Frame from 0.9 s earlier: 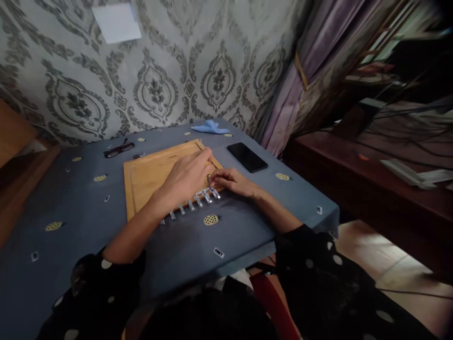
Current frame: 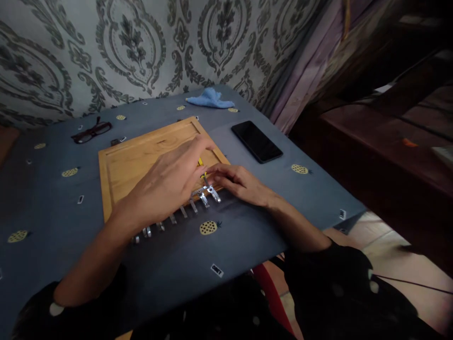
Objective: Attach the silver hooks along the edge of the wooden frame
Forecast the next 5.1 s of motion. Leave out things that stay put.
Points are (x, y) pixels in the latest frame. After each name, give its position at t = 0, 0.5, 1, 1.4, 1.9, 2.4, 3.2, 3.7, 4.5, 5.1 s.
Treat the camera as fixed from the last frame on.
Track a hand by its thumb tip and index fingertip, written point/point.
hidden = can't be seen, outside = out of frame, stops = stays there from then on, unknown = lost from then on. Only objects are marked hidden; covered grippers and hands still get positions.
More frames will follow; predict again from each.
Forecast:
yellow and black screwdriver: (202, 165) (198, 166) (197, 164) (200, 166) (206, 169) (193, 168) (197, 178) (201, 170) (200, 166) (198, 163)
left hand: (200, 167)/(212, 155) (199, 168)/(213, 149) (200, 167)/(212, 145) (201, 171)/(213, 149) (209, 171)/(210, 158) (190, 169)/(204, 154) (191, 177)/(205, 175) (194, 171)/(210, 161) (211, 173)/(211, 167) (201, 165)/(205, 155)

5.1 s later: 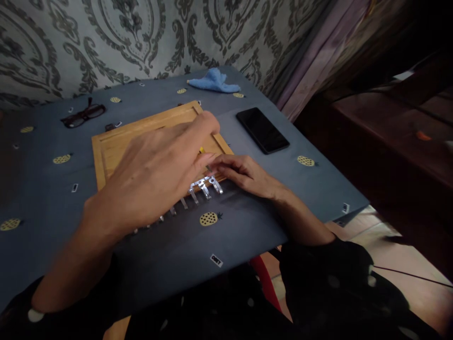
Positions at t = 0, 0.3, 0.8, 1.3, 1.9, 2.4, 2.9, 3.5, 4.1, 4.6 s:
yellow and black screwdriver: (202, 151) (204, 155) (202, 153) (200, 152) hidden hidden hidden hidden (181, 175) (181, 175)
left hand: (205, 153)/(209, 142) (208, 156)/(210, 146) (209, 159)/(215, 150) (204, 157)/(210, 142) (181, 165)/(187, 151) (183, 167)/(192, 152) (186, 167)/(174, 179) (194, 173)/(172, 178) (186, 176)/(176, 180) (188, 178)/(173, 184)
right hand: (214, 168)/(205, 171) (215, 168)/(206, 172) (215, 168)/(204, 171) (215, 167)/(206, 170) (189, 168)/(183, 173) (194, 171)/(185, 175) (192, 176)/(185, 179) stops

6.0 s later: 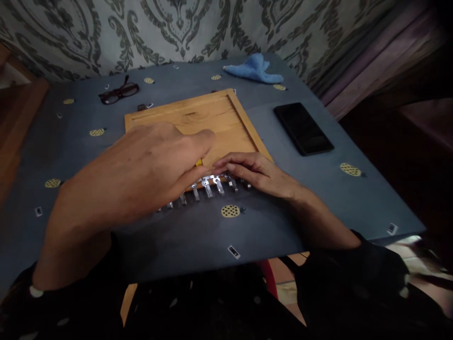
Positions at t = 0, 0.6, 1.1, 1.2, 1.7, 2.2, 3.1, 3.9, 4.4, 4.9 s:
yellow and black screwdriver: (200, 162) (199, 164) (203, 163) (203, 164) (191, 158) (179, 153) (159, 161) (140, 152) (125, 166) (133, 168)
left hand: (214, 166)/(186, 173) (215, 168)/(186, 175) (210, 167)/(189, 173) (210, 167)/(192, 172) (207, 162)/(202, 178) (182, 159)/(168, 162) (163, 164)/(140, 172) (148, 158)/(128, 165) (136, 175)/(114, 184) (139, 172)/(116, 183)
right hand: (222, 167)/(213, 169) (222, 167)/(212, 170) (221, 168)/(213, 170) (221, 168)/(213, 171) (221, 168)/(212, 171) (222, 169)/(212, 171) (221, 169)/(213, 172) (223, 165)/(217, 169) (155, 175)/(152, 174) (148, 179)/(150, 187)

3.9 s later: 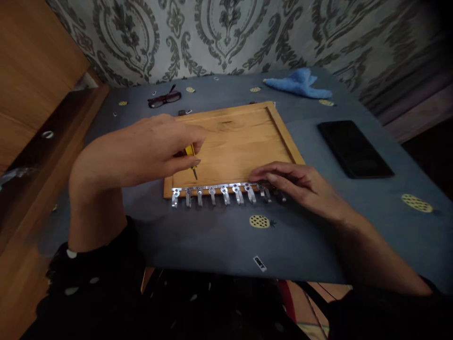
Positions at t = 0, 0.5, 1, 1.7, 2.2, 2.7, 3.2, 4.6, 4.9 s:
yellow and black screwdriver: (190, 152) (178, 162) (183, 165) (184, 165) (183, 164) (178, 165) (168, 155) (181, 166) (182, 166)
left hand: (195, 158)/(179, 161) (184, 171)/(167, 176) (185, 169)/(169, 175) (191, 170)/(173, 175) (192, 170)/(175, 174) (188, 169)/(174, 174) (182, 158)/(166, 158) (187, 168)/(174, 175) (188, 168)/(175, 176)
right hand: (259, 175)/(249, 178) (196, 174)/(188, 173) (188, 177)/(184, 185) (189, 178)/(187, 189) (188, 180)/(186, 190) (195, 174)/(186, 178) (210, 162)/(201, 164) (207, 168)/(199, 171) (207, 169)/(198, 172)

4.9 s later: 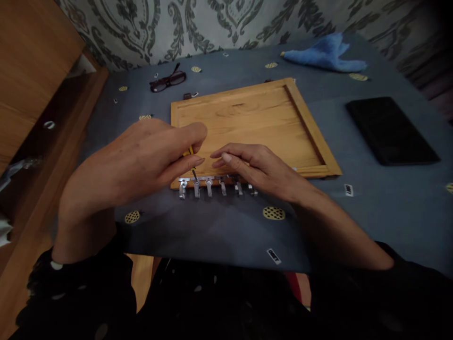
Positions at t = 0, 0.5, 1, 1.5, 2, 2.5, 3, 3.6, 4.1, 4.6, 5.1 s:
yellow and black screwdriver: (191, 153) (164, 144) (175, 153) (178, 154) (181, 153) (186, 154) (180, 156) (153, 131) (163, 154) (163, 135) (162, 131)
left hand: (198, 155)/(184, 164) (176, 147)/(165, 148) (187, 156)/(176, 164) (191, 156)/(178, 164) (194, 155)/(181, 163) (197, 160)/(179, 160) (193, 164)/(172, 166) (165, 124)/(153, 129) (165, 156)/(165, 152) (166, 146)/(168, 143) (164, 133)/(166, 135)
right hand: (218, 157)/(207, 160) (223, 148)/(211, 152) (221, 150)/(211, 154) (222, 151)/(211, 156) (222, 153)/(211, 158) (223, 153)/(211, 158) (223, 153)/(212, 157) (223, 153)/(212, 158) (223, 152)/(212, 156) (322, 127)/(291, 131) (421, 138)/outside

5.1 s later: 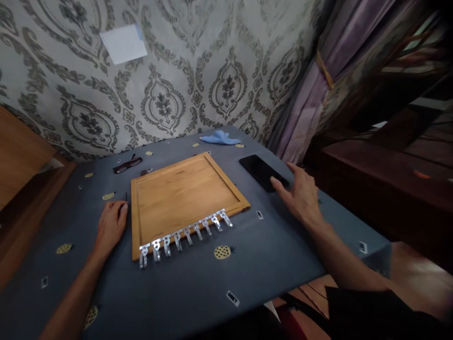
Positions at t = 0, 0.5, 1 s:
right hand: (272, 177)/(282, 163) (271, 181)/(287, 168) (261, 189)/(283, 169)

